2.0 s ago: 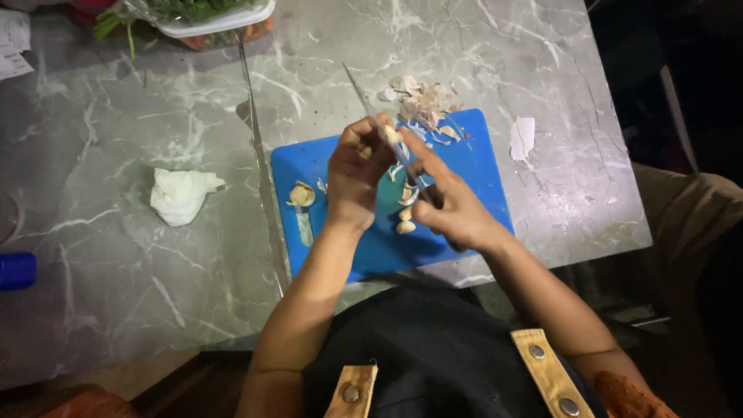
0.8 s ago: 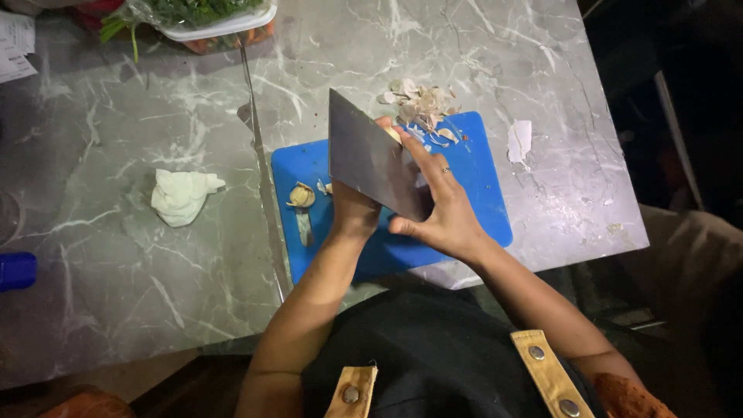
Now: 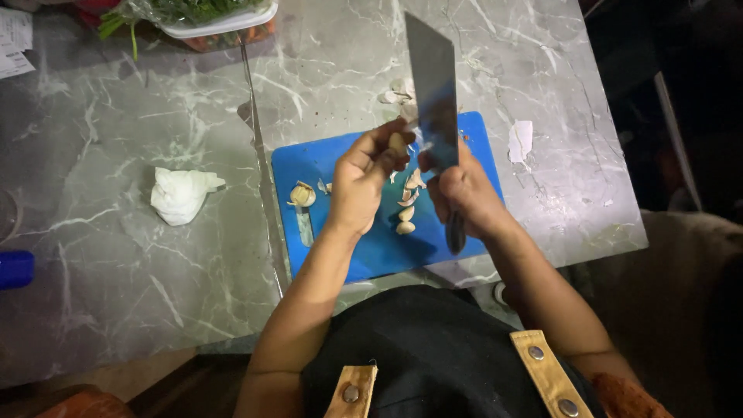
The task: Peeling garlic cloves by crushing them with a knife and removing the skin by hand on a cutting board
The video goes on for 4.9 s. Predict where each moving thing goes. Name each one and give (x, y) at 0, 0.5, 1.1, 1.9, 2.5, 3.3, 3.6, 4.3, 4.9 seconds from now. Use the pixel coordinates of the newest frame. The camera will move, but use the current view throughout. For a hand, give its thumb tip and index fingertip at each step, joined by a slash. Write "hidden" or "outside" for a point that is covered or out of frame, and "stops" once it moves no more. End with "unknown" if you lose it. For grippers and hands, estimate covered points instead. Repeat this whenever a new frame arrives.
steel cleaver: (437, 116) (435, 103) (425, 111) (407, 131) (376, 219) (358, 235) (365, 237) (362, 237) (365, 232)
pale garlic clove: (397, 143) (387, 130) (380, 119) (377, 164) hidden hidden hidden hidden hidden
left hand: (398, 148)/(400, 121) (382, 134)/(385, 108) (373, 120)/(386, 99) (398, 160)/(385, 180) (359, 215)/(365, 217) (339, 232)/(346, 236) (344, 239)/(351, 240) (339, 242)/(346, 237) (347, 234)/(353, 237)
right hand: (450, 172)/(425, 144) (440, 114)/(427, 106) (448, 137)/(424, 151) (412, 181)/(441, 109) (412, 132)/(421, 127) (406, 187)/(400, 186) (410, 139)/(404, 136) (399, 193)/(399, 189) (419, 112)/(433, 111)

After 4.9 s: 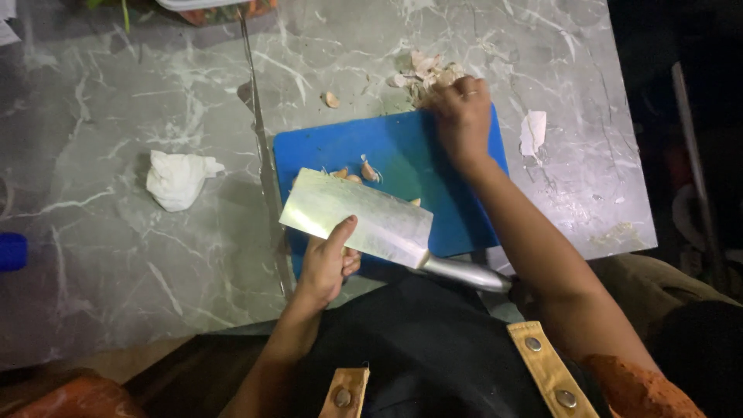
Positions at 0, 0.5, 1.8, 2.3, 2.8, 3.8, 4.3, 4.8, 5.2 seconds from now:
steel cleaver: (370, 223) (379, 221) (466, 121) (565, 129) (566, 160) (484, 162) (634, 132) (624, 152) (427, 111)
garlic clove with pinkish skin: (369, 171) (369, 171) (369, 171) (373, 177) (428, 181) hidden hidden (456, 85) hidden
left hand: (351, 225)/(357, 228) (358, 224)/(364, 231) (448, 182)/(445, 161) (372, 185)/(383, 165) (424, 183)/(432, 177) (383, 113)/(382, 111) (451, 104)/(462, 107) (455, 86)/(460, 73) (433, 111)/(436, 98)
right hand: (431, 99)/(446, 98) (448, 115)/(432, 108) (479, 183)/(479, 168) (515, 190)/(495, 179) (536, 201)/(524, 198) (477, 196)/(477, 207) (548, 197)/(518, 162) (525, 188)/(566, 124) (432, 162)/(463, 81)

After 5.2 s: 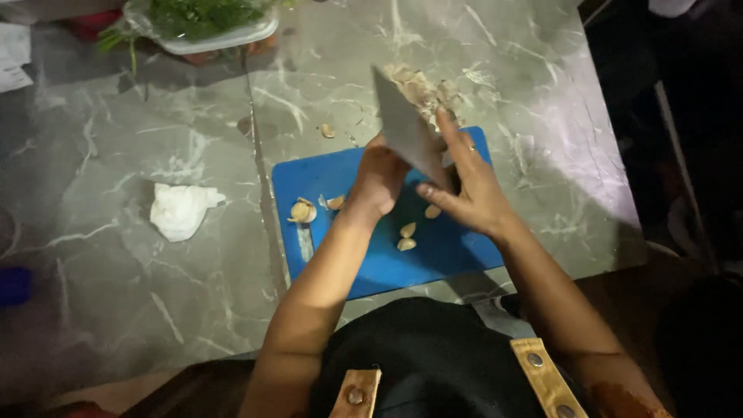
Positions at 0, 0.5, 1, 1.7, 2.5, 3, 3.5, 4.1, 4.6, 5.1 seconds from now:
steel cleaver: (412, 137) (380, 152) (386, 134) (430, 87) (437, 84) (403, 105) (370, 133) (391, 102) (400, 91) (367, 103)
garlic clove with pinkish skin: hidden hidden hidden (387, 128) (306, 108) (371, 124) (373, 127) (376, 132) (368, 140) (352, 143)
left hand: (419, 137)/(421, 124) (381, 132)/(396, 131) (379, 140)/(394, 138) (385, 136)/(387, 123) (298, 106)/(309, 91) (368, 125)/(360, 110) (388, 143)/(379, 140) (382, 137)/(374, 129) (367, 140)/(366, 136) (356, 143)/(350, 137)
right hand: (420, 185)/(445, 109) (382, 197)/(398, 109) (385, 186)/(401, 113) (430, 132)/(394, 152) (433, 105)/(416, 122) (406, 151)/(398, 163) (375, 187)/(392, 123) (391, 159)/(388, 130) (404, 118)/(369, 147) (379, 142)/(362, 147)

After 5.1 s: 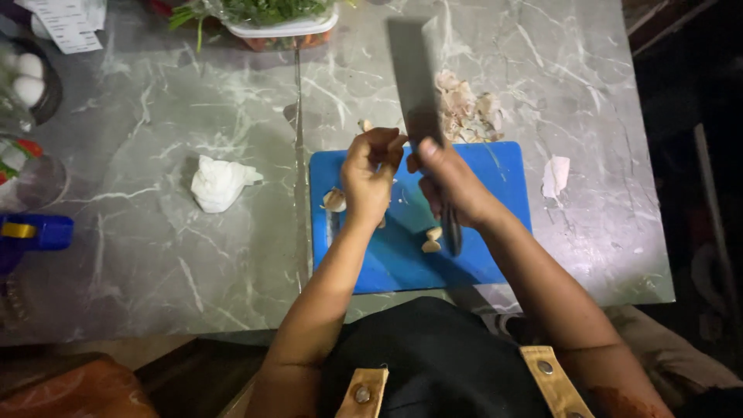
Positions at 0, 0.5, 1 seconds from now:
steel cleaver: (420, 104) (389, 147) (460, 86)
garlic clove with pinkish skin: (398, 142) (406, 138) (412, 135)
right hand: (428, 143)/(407, 146) (397, 198)/(412, 130) (475, 110)/(435, 144)

